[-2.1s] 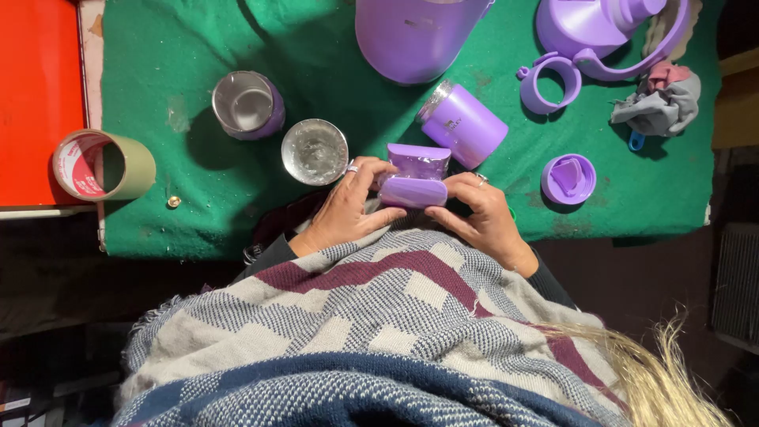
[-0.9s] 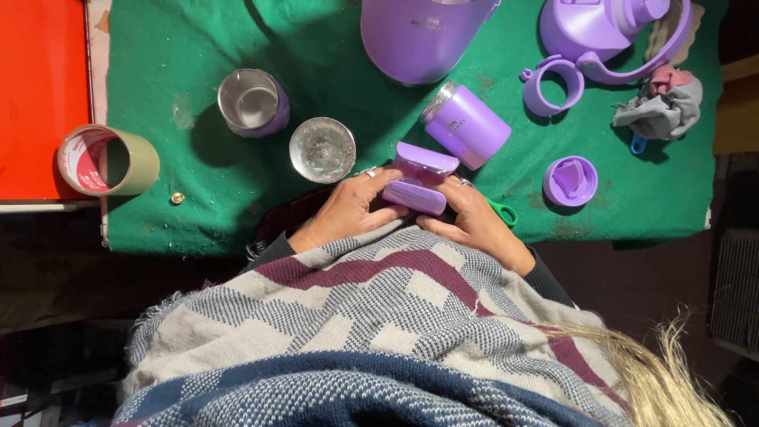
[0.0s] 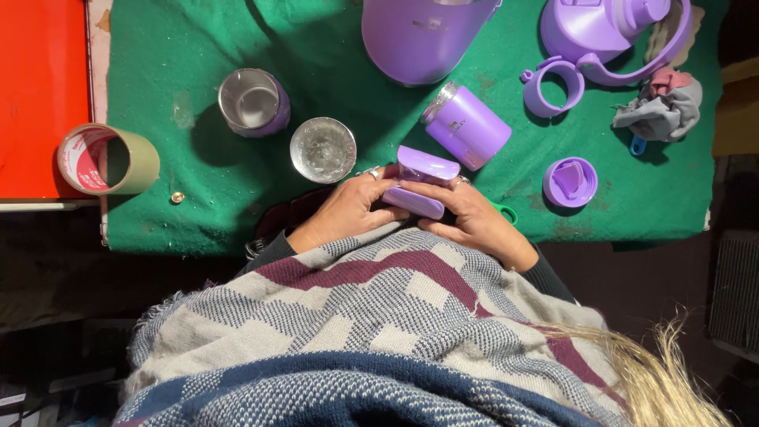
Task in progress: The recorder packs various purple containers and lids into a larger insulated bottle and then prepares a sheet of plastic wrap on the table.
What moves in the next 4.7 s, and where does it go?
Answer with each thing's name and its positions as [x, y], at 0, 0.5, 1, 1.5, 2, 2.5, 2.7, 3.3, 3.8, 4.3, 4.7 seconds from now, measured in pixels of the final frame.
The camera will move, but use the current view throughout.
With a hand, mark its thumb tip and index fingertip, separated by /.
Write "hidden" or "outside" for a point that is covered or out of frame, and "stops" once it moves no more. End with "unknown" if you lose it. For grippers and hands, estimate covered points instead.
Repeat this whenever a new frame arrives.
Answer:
purple plastic holder wrapped in film: [421, 181] [421, 181] [421, 182] [422, 177] [416, 179] [413, 180] [414, 180] [414, 180] [416, 176] [398, 175] [395, 183]
small purple jar with steel rim: [467, 126] [467, 126] [467, 126] [467, 126] [467, 126] [467, 126] [467, 126] [467, 126] [464, 124] [469, 175] [455, 173]
right hand: [420, 229]/[401, 184] [420, 227]/[410, 177] [417, 224]/[412, 174] [417, 220]/[411, 189] [428, 219]/[426, 197] [427, 215]/[426, 198] [428, 216]/[426, 198] [437, 225]/[427, 184] [455, 168]/[500, 100] [473, 225]/[499, 144] [467, 215]/[474, 144]

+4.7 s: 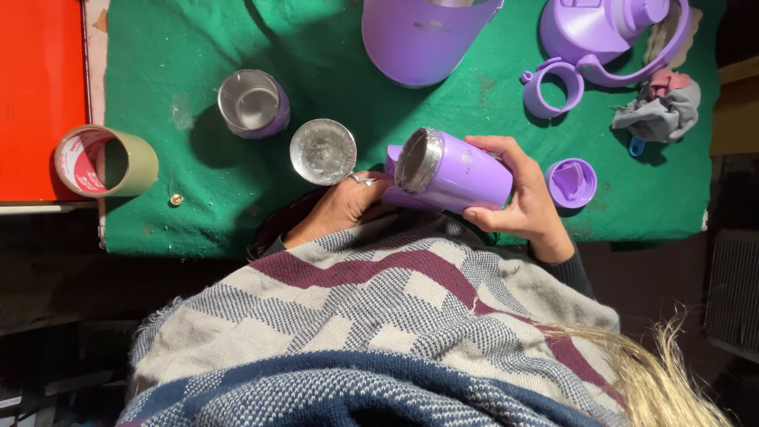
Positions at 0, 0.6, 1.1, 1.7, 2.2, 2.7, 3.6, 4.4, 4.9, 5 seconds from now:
purple plastic holder wrapped in film: [395, 181] [404, 175] [413, 157] [423, 152] [429, 149] [410, 149] [408, 146] [411, 153] [398, 157] [392, 154]
small purple jar with steel rim: [455, 172] [468, 154] [505, 160] [512, 147] [517, 146] [530, 139] [516, 162] [507, 156] [469, 156] [458, 162]
left hand: [395, 216]/[409, 190] [393, 203]/[397, 164] [384, 185]/[389, 139] [433, 190]/[406, 111] [423, 158]/[441, 126] [418, 210]/[400, 173] [404, 190]/[405, 150] [409, 187]/[400, 161] [408, 187]/[407, 151] [407, 187]/[408, 150]
right hand: [467, 214]/[474, 142] [481, 192]/[485, 128] [532, 196]/[523, 129] [533, 184]/[534, 134] [536, 182]/[537, 134] [554, 169]/[510, 129] [520, 195]/[574, 111] [520, 186]/[543, 121] [502, 181]/[501, 128] [486, 185]/[488, 130]

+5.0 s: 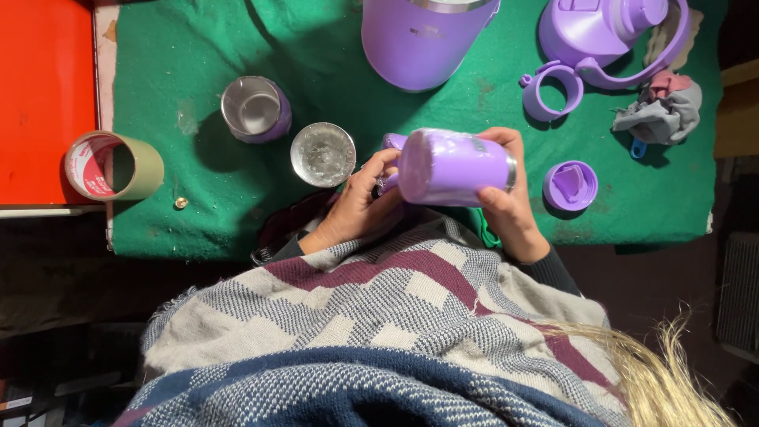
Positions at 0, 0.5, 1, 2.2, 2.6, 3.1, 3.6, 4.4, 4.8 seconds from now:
purple plastic holder wrapped in film: [391, 160] [417, 191] [415, 189] [408, 190] [409, 190] [407, 188] hidden hidden hidden
small purple jar with steel rim: [457, 167] [438, 153] [435, 146] [428, 148] [428, 146] [427, 145] [440, 148] [435, 156] [433, 161]
left hand: [406, 192]/[407, 156] [411, 195]/[414, 169] [408, 198]/[415, 172] [408, 200]/[410, 173] [408, 200]/[411, 175] [403, 203]/[378, 190] [455, 164]/[438, 105] [438, 158]/[419, 124] [433, 169]/[416, 133]
right hand: [484, 190]/[486, 136] [451, 181]/[474, 126] [442, 180]/[475, 123] [423, 189]/[467, 132] [421, 188]/[466, 135] [421, 183]/[465, 134] [429, 197]/[469, 139] [426, 204]/[468, 148] [442, 195]/[464, 151]

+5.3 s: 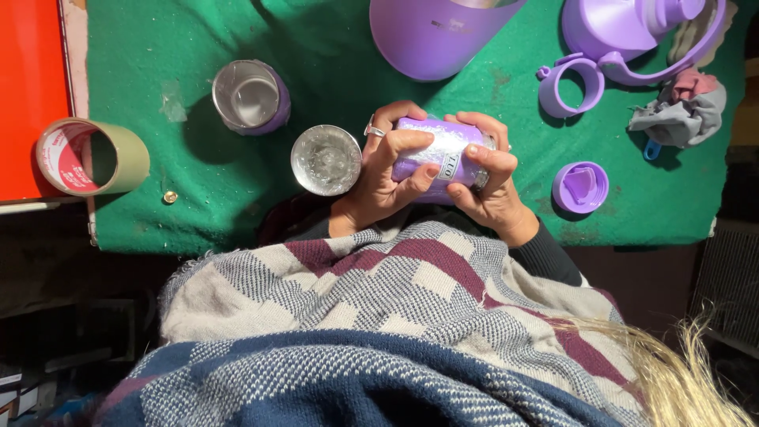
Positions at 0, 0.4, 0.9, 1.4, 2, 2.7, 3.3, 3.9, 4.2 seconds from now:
left hand: [437, 170]/[427, 135] [431, 169]/[425, 142] [423, 169]/[420, 146] [416, 155]/[414, 136] [436, 163]/[422, 108] [438, 148]/[435, 113] [402, 126]/[412, 102] [465, 191]/[444, 113] [464, 195]/[445, 113]
right hand: [443, 187]/[471, 150] [440, 189]/[467, 154] [448, 185]/[456, 161] [428, 202]/[453, 152] [422, 192]/[438, 118] [413, 181]/[430, 128] [425, 184]/[474, 83] [419, 191]/[477, 103] [419, 190]/[472, 106]

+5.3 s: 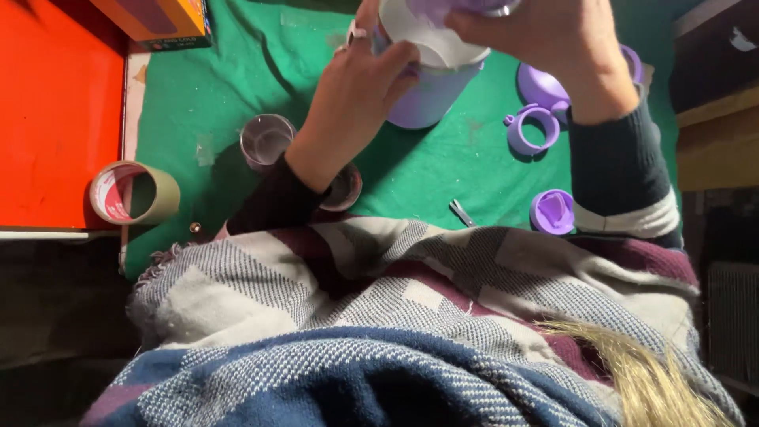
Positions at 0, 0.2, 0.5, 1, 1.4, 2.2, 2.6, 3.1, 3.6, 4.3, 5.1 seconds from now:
small purple jar with steel rim: [472, 75] [485, 34] [469, 75] [417, 99] [416, 90] [427, 107] stops
purple steel tumbler with film-covered top: [344, 190] [344, 190] hidden hidden hidden [383, 206] [476, 47] [445, 57] [447, 54] [439, 55] [440, 62]
large purple insulated bottle: [427, 59] [423, 65] [429, 87] [436, 96] [440, 90] stops
left hand: [411, 85]/[408, 57] [409, 115]/[390, 49] [409, 146]/[375, 53] [409, 136]/[412, 129] [403, 141]/[417, 104] [414, 244]/[344, 125] [419, 216]/[357, 135] [414, 189]/[371, 108] [453, 194]/[432, 72] [451, 185]/[416, 60] [431, 191]/[420, 63]

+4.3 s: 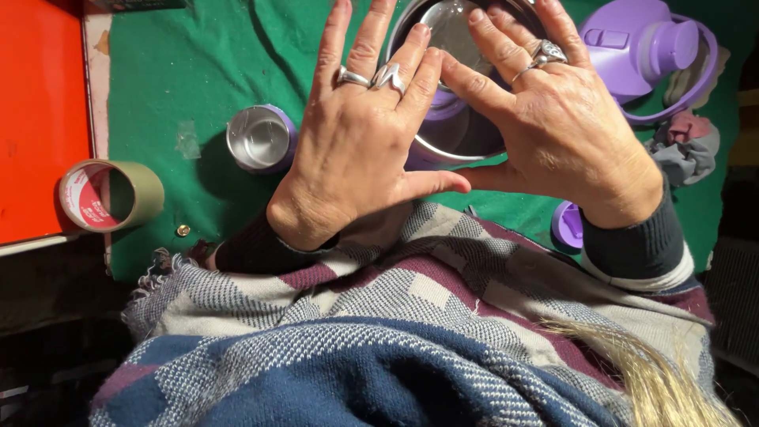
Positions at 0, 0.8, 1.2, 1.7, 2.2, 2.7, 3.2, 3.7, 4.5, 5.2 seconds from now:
small round purple lid: [567, 225] [567, 225] [567, 225] [600, 207] [613, 179] [647, 129] [470, 133] [479, 151] [454, 144] [463, 132]
small purple cup with steel interior: [261, 139] [261, 139] [261, 139] [261, 139] [261, 139] [261, 139] [261, 139] [261, 139] [261, 139] [288, 137]
left hand: [463, 190]/[430, 45] [440, 191]/[434, 51] [457, 166]/[368, 45] [422, 147]/[353, 40] [276, 137]/[149, 70] [336, 149]/[290, 112] [321, 159]/[286, 129] [335, 164]/[305, 131] [296, 165]/[244, 101] [309, 171]/[271, 93]
right hand: [449, 185]/[439, 54] [595, 124]/[661, 16] [455, 178]/[516, 77] [565, 223]/[611, 158] [568, 212]/[611, 151] [615, 159]/[699, 93] [489, 148]/[474, 91] [508, 160]/[462, 131] [484, 156]/[458, 137] [511, 219]/[502, 207]

